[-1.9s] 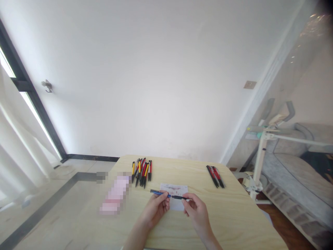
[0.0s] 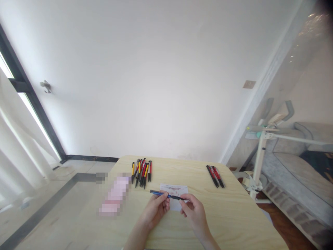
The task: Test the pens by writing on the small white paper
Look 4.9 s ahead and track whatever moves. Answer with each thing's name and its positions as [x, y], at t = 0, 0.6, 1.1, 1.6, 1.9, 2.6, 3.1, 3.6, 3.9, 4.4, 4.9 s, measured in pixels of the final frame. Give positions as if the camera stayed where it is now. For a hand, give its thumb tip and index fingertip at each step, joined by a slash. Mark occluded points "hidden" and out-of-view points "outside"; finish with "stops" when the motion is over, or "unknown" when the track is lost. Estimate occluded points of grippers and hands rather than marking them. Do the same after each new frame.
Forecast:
right hand: [180, 200]/[180, 198] [180, 200]/[179, 198] [180, 200]/[179, 199] [180, 200]/[179, 201] [180, 201]/[179, 204] [181, 198]/[180, 210] [180, 206]/[179, 201] [181, 204]/[179, 202] [181, 203]/[179, 203] [181, 203]/[179, 204] [182, 204]/[181, 210]

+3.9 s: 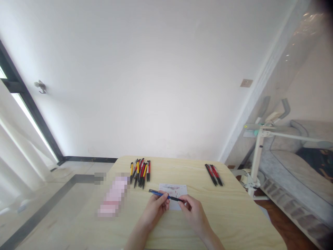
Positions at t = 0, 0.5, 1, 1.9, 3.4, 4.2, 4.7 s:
right hand: [179, 202]/[178, 202] [180, 203]/[178, 203] [181, 203]/[179, 209] [181, 203]/[178, 206] [182, 204]/[179, 209] [182, 204]/[180, 212] [182, 202]/[182, 215]

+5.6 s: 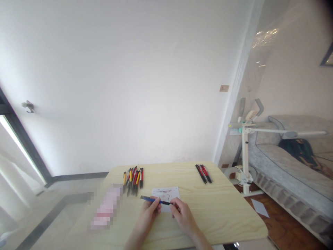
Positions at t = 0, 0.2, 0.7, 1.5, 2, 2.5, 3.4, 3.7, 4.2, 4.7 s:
right hand: [171, 205]/[169, 209] [171, 205]/[170, 210] [171, 205]/[171, 212] [171, 204]/[171, 215] [171, 207]/[169, 211] [170, 206]/[171, 216] [171, 208]/[171, 212] [171, 206]/[170, 211] stops

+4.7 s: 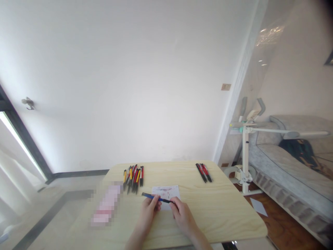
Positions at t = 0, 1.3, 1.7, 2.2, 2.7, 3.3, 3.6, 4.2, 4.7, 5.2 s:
right hand: [172, 204]/[169, 207] [170, 205]/[169, 205] [171, 206]/[170, 206] [171, 206]/[170, 210] [172, 203]/[171, 214] [171, 207]/[171, 206] [172, 206]/[170, 208] [172, 206]/[169, 210] [173, 202]/[173, 213] [172, 207]/[170, 207]

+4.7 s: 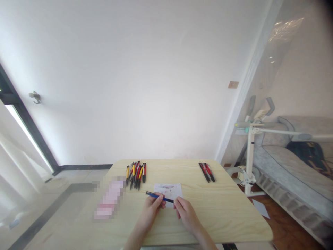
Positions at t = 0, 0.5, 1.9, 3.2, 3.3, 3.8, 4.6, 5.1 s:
left hand: [163, 196]/[164, 198] [162, 195]/[164, 198] [162, 194]/[164, 202] [160, 193]/[162, 207] stops
right hand: [175, 200]/[175, 211] [174, 205]/[172, 204] [175, 203]/[172, 207] [174, 207]/[171, 210] [174, 207]/[172, 211] [173, 208]/[172, 206] [174, 207]/[171, 211] [174, 205]/[173, 210]

